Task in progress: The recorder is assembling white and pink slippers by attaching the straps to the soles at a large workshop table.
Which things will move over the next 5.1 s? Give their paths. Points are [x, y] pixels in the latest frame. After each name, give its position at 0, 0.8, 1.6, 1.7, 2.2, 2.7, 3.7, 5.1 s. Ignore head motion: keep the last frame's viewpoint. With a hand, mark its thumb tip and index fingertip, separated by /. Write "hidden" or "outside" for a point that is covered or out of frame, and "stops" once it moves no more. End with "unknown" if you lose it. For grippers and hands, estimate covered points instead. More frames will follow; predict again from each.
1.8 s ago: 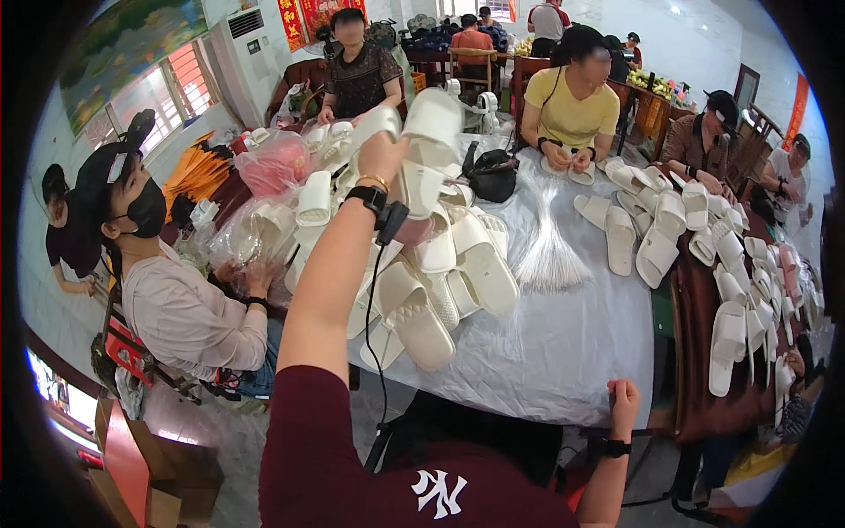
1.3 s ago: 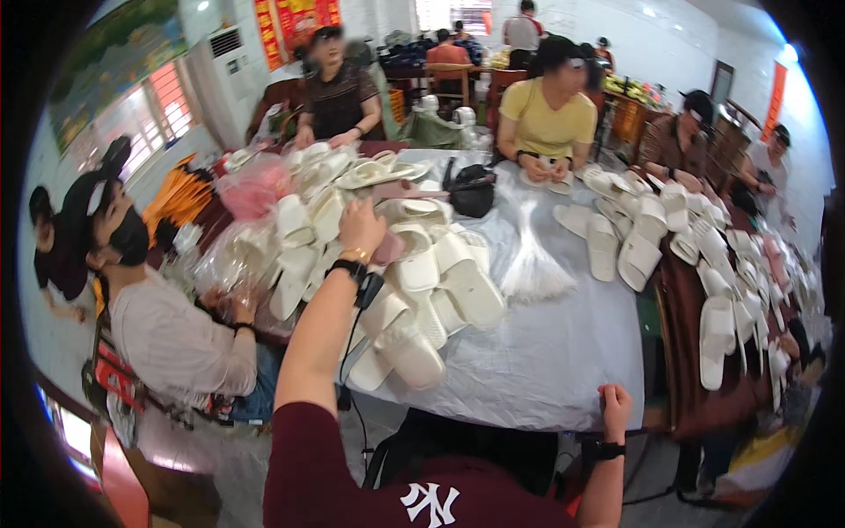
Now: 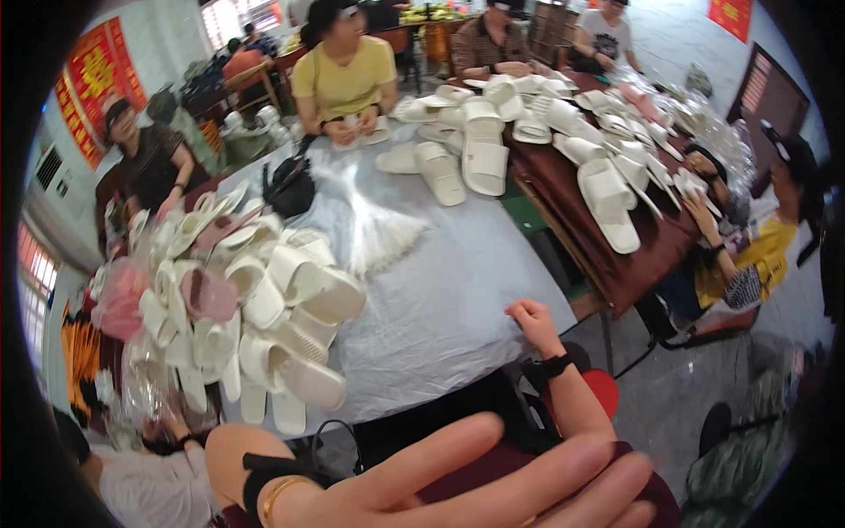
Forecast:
red plastic stool: [598, 392] [598, 392] [598, 392] [598, 392] [598, 392] [598, 392] [598, 392] [577, 408]
left hand: [548, 496]/[637, 494] [400, 452]/[399, 450] [371, 475]/[368, 464] [374, 473]/[371, 464] [352, 448]/[349, 448] [341, 464]/[338, 461] [399, 439]/[394, 422] [428, 387]/[430, 373]
right hand: [515, 307]/[510, 313] [555, 328]/[547, 336] [524, 414]/[527, 418] [525, 405]/[527, 404] [474, 336]/[473, 332] [522, 382]/[522, 374] [620, 222]/[629, 223] [575, 421]/[575, 422]

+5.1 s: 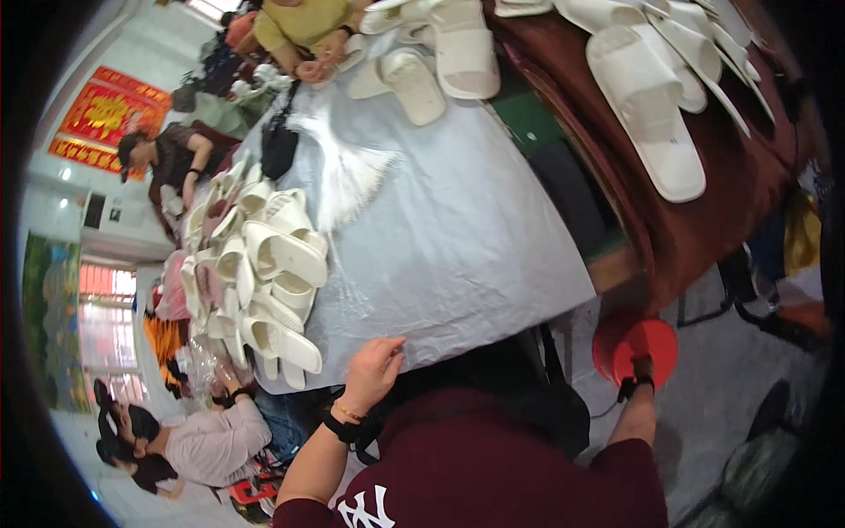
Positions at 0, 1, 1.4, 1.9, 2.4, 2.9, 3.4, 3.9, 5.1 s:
red plastic stool: [635, 348] [613, 354] [637, 373] [649, 370] [665, 364] [678, 401] hidden [373, 160] [385, 237]
white slipper: [644, 112] [644, 112] [644, 112] [644, 112] [644, 112] [644, 112] [644, 112] [644, 112] [629, 69]
left hand: [400, 357]/[402, 341] [393, 349]/[385, 325] [405, 364]/[399, 337] [410, 370]/[408, 346] [410, 365]/[408, 342] [406, 363]/[409, 341] [390, 347]/[397, 340] [381, 373]/[386, 362] [336, 246]/[321, 202]
right hand: [633, 362]/[633, 362] [620, 364]/[620, 365] [645, 375]/[645, 378] [692, 374]/[697, 376] [705, 383]/[708, 382] [709, 393]/[713, 404] unknown

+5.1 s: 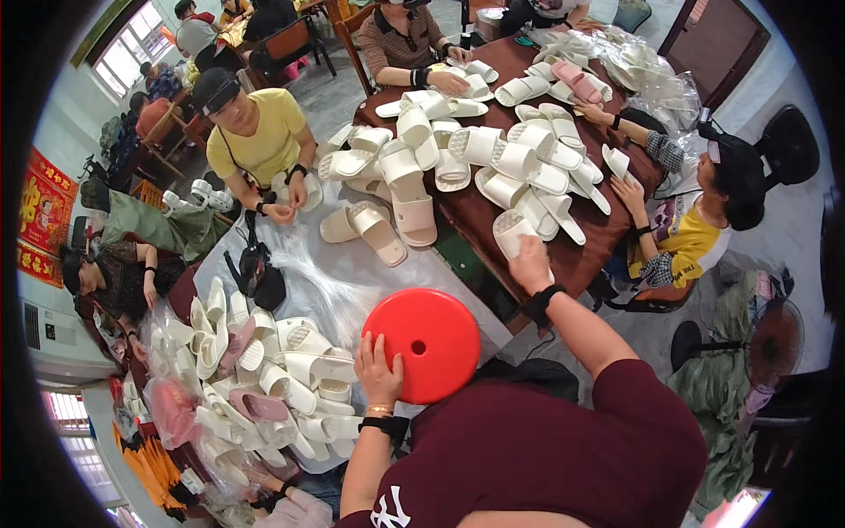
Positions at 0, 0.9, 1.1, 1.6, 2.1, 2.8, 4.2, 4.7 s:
white slipper: hidden [512, 165] [509, 170] [486, 201] [430, 365] stops
white slipper: hidden [476, 146] [473, 150] [501, 162] [426, 312] [440, 309] [423, 321] [423, 321]
left hand: [397, 357]/[380, 337] [395, 353]/[372, 338] [397, 356]/[373, 341] [395, 347]/[367, 336] [406, 358]/[379, 350] [385, 378]/[380, 378] [403, 376]/[408, 377] [383, 383]/[379, 378]
right hand: [516, 255]/[520, 235] [524, 175]/[518, 166] [521, 176]/[520, 162] [516, 218]/[512, 192] [445, 327]/[433, 321] [446, 289]/[440, 282] [423, 355]/[406, 350] [462, 351]/[475, 348]

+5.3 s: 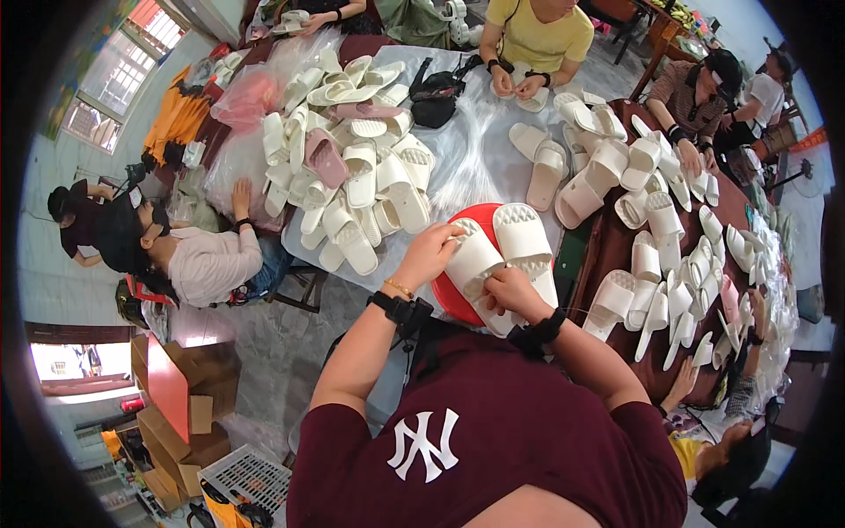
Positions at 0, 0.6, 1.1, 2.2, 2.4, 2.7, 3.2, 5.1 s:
thin clear plastic tie: [475, 257] [478, 247] [506, 248] [529, 225] [530, 227] [527, 224] [512, 215] [514, 218]
left hand: [455, 242]/[460, 233] [447, 230]/[447, 230] [475, 202]/[476, 205] [526, 219]/[524, 218] [528, 221]/[526, 220] [524, 215]/[522, 213] [510, 215]/[508, 216] [505, 218]/[508, 216]
right hand: [490, 283]/[489, 296] [510, 282]/[508, 289] [541, 302]/[537, 298] [518, 276]/[515, 267] [516, 277]/[514, 269] [518, 277]/[516, 270] [512, 226]/[513, 209] [517, 223]/[515, 222]

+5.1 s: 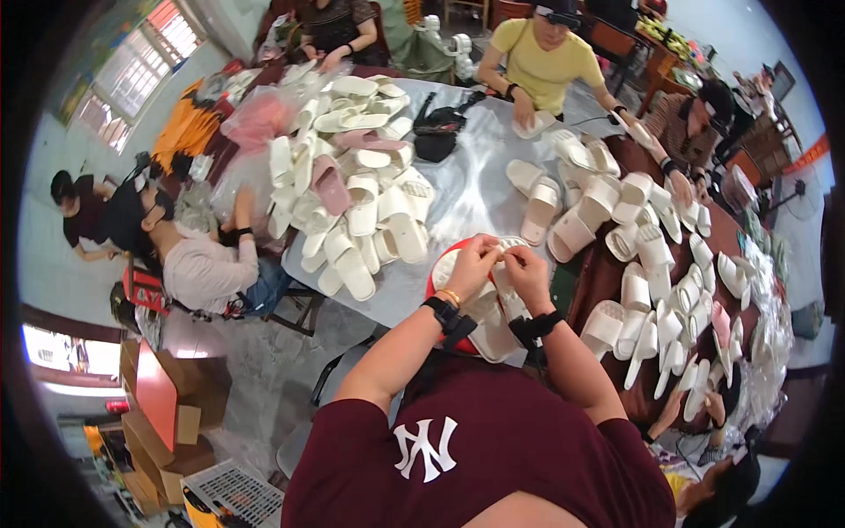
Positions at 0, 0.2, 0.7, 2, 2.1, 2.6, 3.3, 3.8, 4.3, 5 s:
white slipper: [602, 330] [602, 330] [602, 330] [611, 326] [626, 321] [508, 294] [444, 304] [476, 293] stops
white slipper: hidden hidden hidden [642, 341] [661, 330] [547, 265] [513, 250] [523, 282] stops
left hand: [495, 251]/[497, 248] [496, 254]/[497, 252] [489, 231]/[489, 230] [429, 247]/[429, 239] [444, 259]/[445, 251] [470, 288]/[481, 269] [433, 301]/[431, 289] [435, 271]/[424, 262] [428, 290]/[422, 289] [427, 273]/[423, 276]
right hand: [506, 255]/[504, 254] [506, 257]/[505, 256] [541, 252]/[537, 246] [627, 337]/[626, 334] [642, 334]/[639, 330] [527, 288]/[524, 280] [514, 272]/[515, 269] [544, 295]/[546, 289] [540, 313]/[546, 301] [536, 311]/[543, 299]

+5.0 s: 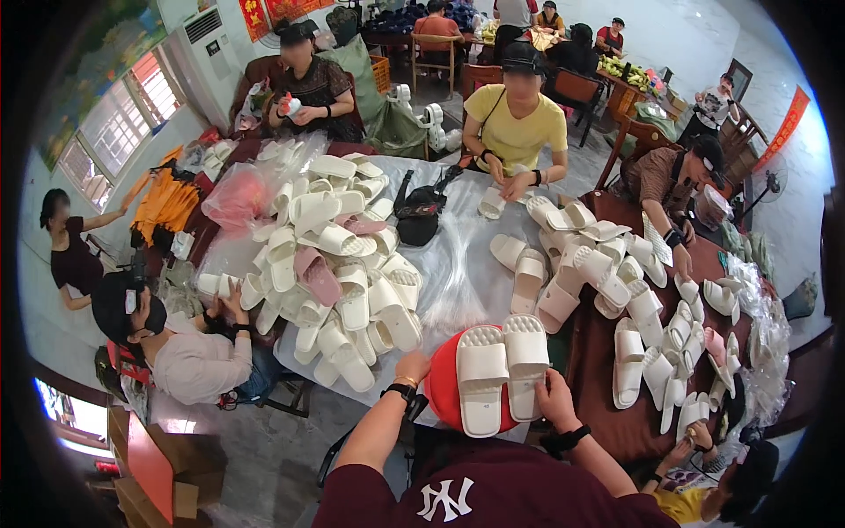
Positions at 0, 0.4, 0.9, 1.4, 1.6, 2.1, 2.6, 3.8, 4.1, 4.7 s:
thin clear plastic tie: hidden [411, 315] [507, 402] [483, 381] [483, 375] [478, 362] [482, 356] [519, 336] [524, 335] [536, 328]
left hand: [425, 358]/[420, 360] [408, 292]/[411, 310] [499, 402]/[493, 403] [457, 358]/[454, 354] [460, 350]/[454, 343] [466, 340]/[461, 341] [473, 328]/[467, 331] [514, 330]/[509, 331] [520, 331]/[516, 332] [524, 331]/[524, 332]
right hand: [538, 384]/[543, 371] [551, 373]/[555, 360] [518, 416]/[516, 404] [516, 412]/[515, 424] [514, 413]/[513, 425] [493, 387]/[490, 396] [493, 384]/[491, 391] [515, 384]/[512, 377] [515, 384]/[512, 378] [547, 339]/[547, 330]

